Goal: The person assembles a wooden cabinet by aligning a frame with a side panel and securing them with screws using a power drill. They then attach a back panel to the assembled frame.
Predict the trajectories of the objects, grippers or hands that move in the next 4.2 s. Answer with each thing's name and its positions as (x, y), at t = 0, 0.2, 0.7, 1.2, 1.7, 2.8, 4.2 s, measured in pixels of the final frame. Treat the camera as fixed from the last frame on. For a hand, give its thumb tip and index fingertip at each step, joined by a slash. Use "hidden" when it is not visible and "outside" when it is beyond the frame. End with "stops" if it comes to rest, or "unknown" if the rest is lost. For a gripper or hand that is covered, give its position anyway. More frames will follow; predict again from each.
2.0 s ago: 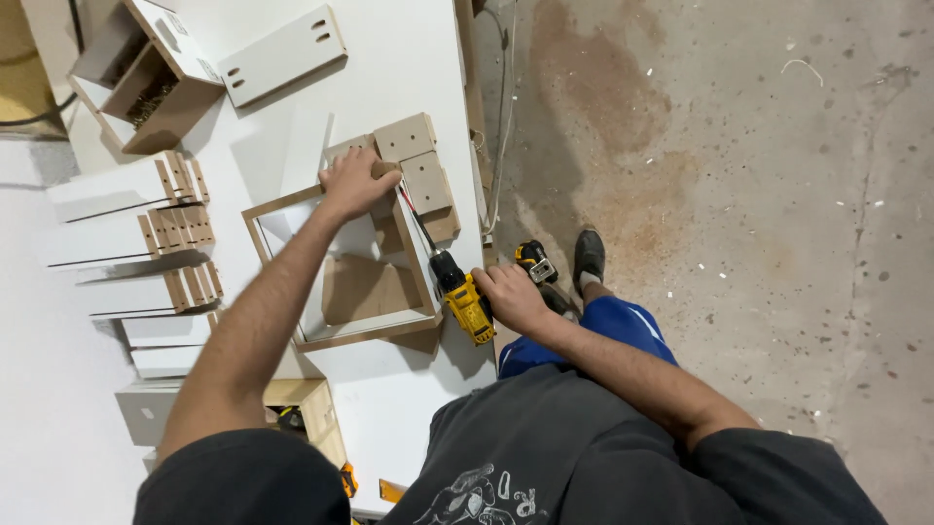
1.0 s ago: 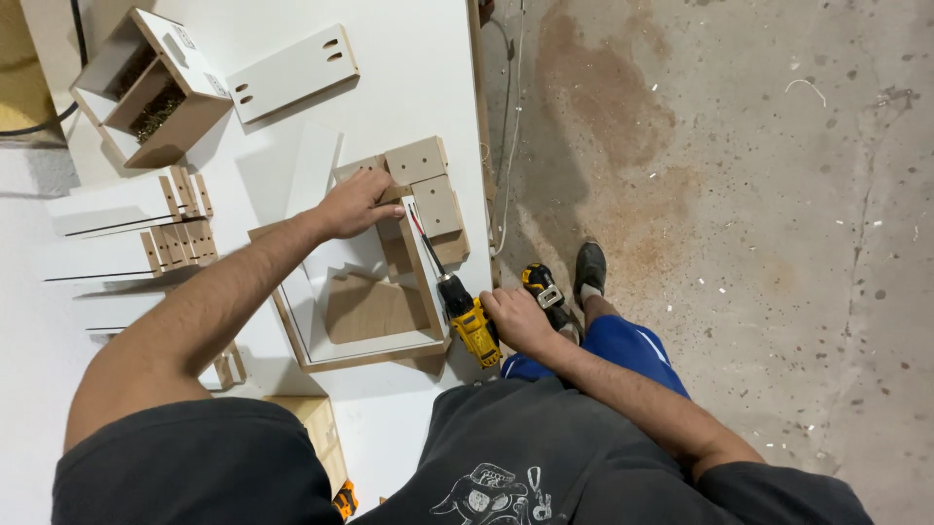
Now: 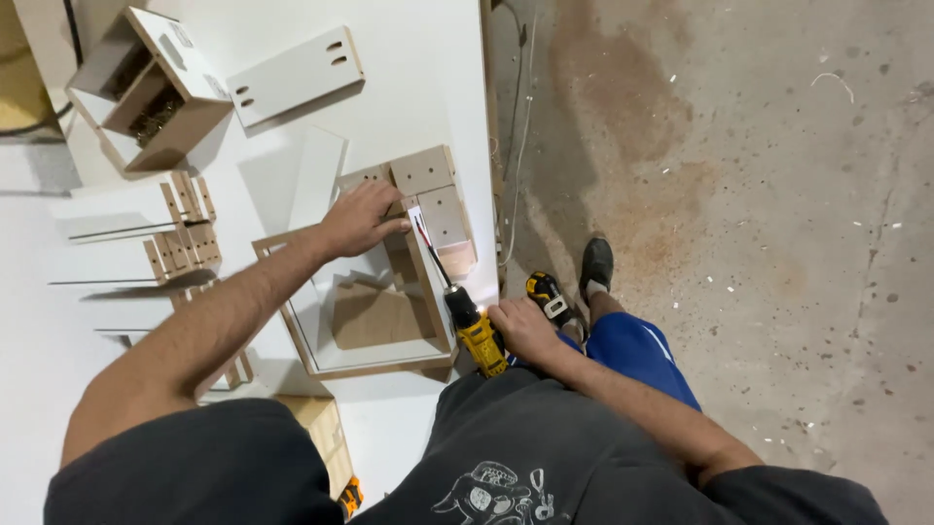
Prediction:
yellow and black cordless drill: (477, 337) (477, 337) (479, 337) (479, 335) (479, 333) (484, 327) (525, 325)
square white wooden cabinet frame: (355, 293) (354, 293) (355, 292) (354, 290) (357, 288) (360, 291) (393, 272)
left hand: (412, 228)/(396, 207) (412, 228)/(398, 208) (411, 226)/(398, 206) (412, 225)/(399, 201) (412, 224)/(397, 203) (411, 224)/(396, 202) (405, 209)/(393, 201)
right hand: (497, 312)/(496, 317) (496, 314)/(497, 318) (497, 311)/(497, 315) (496, 309)/(495, 311) (497, 307)/(496, 308) (503, 304)/(492, 295) (510, 325)/(509, 303)

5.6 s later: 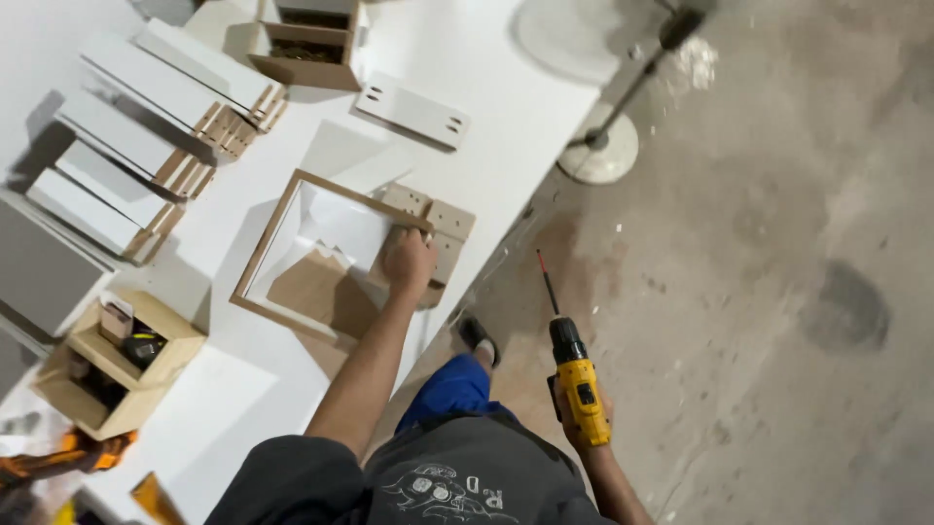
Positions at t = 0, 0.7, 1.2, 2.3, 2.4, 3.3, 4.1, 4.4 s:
yellow and black cordless drill: (579, 388) (530, 105) (525, 66) (522, 81) stops
left hand: (433, 234)/(422, 237) (433, 238)/(427, 239) (431, 246)/(420, 250) (436, 246)/(425, 242) (428, 241)/(425, 240) (429, 241)/(420, 233) (323, 296)/(316, 321) (336, 303)/(321, 316)
right hand: (559, 386)/(570, 388) (513, 129)/(517, 127) (504, 90)/(507, 94) (423, 222)/(437, 218) (421, 218)/(435, 215) (401, 224)/(411, 210) (410, 223)/(404, 206) (409, 216)/(406, 198)

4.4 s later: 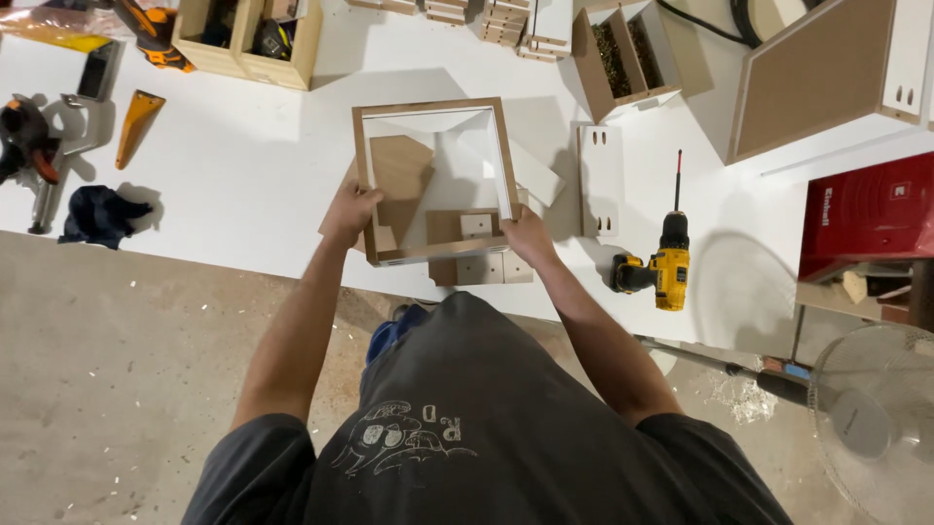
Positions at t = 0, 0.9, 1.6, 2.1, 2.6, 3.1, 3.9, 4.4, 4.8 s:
square white wooden cabinet frame: (435, 181) (428, 128) (427, 134) (477, 153) (480, 148) (503, 167) (507, 174) (507, 180) (507, 183)
wooden corner jig with drilled blocks: (479, 248) (479, 241) (465, 245) stops
left hand: (390, 194)/(370, 184) (374, 180)/(366, 173) (377, 180)/(367, 172) (415, 190)/(406, 180) (424, 196)/(411, 190) (442, 196)/(438, 189) (453, 188)/(437, 182) (465, 226)/(451, 187) (469, 271)/(459, 246)
right hand: (499, 223)/(514, 209) (485, 286)/(483, 251) (481, 292)/(477, 258) (608, 198)/(568, 199) (517, 197)/(528, 166) (612, 192)/(590, 179) (572, 213)/(580, 189) (568, 219)/(571, 211) (570, 223)/(572, 209)

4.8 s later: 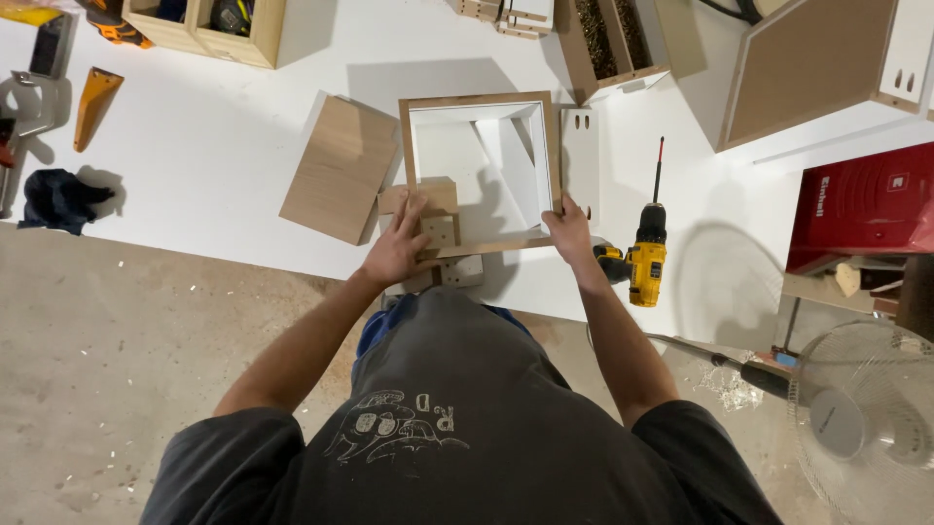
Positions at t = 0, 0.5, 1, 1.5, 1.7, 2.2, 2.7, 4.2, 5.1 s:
left hand: (439, 264)/(429, 239) (440, 259)/(430, 245) (430, 259)/(427, 246) (412, 265)/(423, 239) (420, 270)/(423, 239) (429, 254)/(426, 245) (436, 264)/(436, 246) (433, 269)/(424, 260) (432, 269)/(425, 259)
right hand: (545, 216)/(549, 201) (481, 249)/(497, 209) (466, 252)/(463, 244) (457, 259)/(456, 246) (457, 257)/(454, 245) (455, 259)/(460, 243) (616, 78)/(614, 80) (666, 128)/(661, 122) (662, 135)/(651, 123)

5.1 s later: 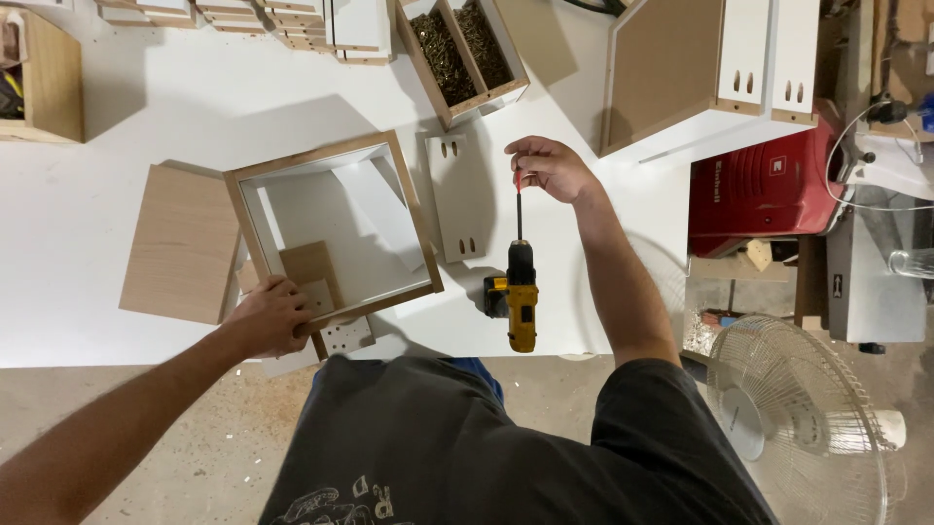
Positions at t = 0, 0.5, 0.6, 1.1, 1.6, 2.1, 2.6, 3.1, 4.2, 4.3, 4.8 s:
yellow and black cordless drill: (520, 305) (520, 305) (518, 303) (526, 321) (480, 400) (461, 356) (454, 349) (452, 343) stops
square white wooden cabinet frame: (334, 230) (331, 230) (330, 228) (333, 222) (339, 226) (347, 244) (347, 245) (347, 243) (349, 249) (346, 248) (356, 255)
small screw: (517, 163) (514, 158) (514, 158) (482, 166) (347, 344) (327, 334) (327, 332) (323, 333) hidden hidden hidden
left hand: (306, 336)/(296, 327) (302, 336)/(293, 327) (302, 335)/(293, 326) (300, 339)/(303, 308) (293, 333)/(301, 310) (302, 340)/(306, 312) (305, 337)/(303, 308) (292, 348)/(302, 295) (320, 377)/(299, 313) (317, 375)/(298, 315) (312, 369)/(288, 283)
right hand: (519, 163)/(507, 150) (524, 295)/(519, 256) (511, 330)/(517, 286) (502, 308)/(504, 305) (458, 394)/(462, 402) (440, 364)/(442, 356) (432, 359)/(433, 352) (431, 353)/(431, 349) stops

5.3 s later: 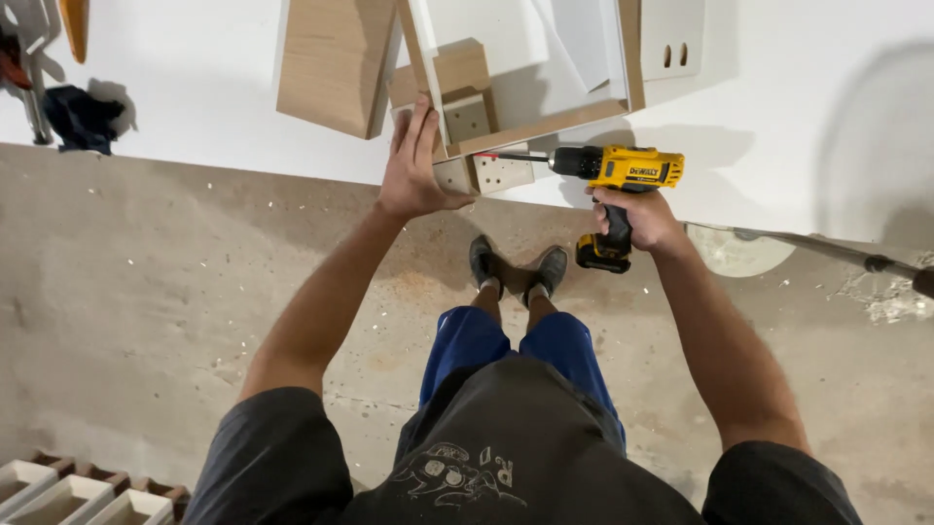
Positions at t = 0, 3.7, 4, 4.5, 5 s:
yellow and black cordless drill: (625, 172) (638, 141) (640, 139) (639, 148) (621, 154)
square white wooden cabinet frame: (518, 36) hidden hidden hidden (525, 65)
right hand: (595, 194)/(591, 192) (620, 170)/(602, 172) (624, 169)/(609, 174) (620, 174)/(605, 178) (602, 176)/(593, 179)

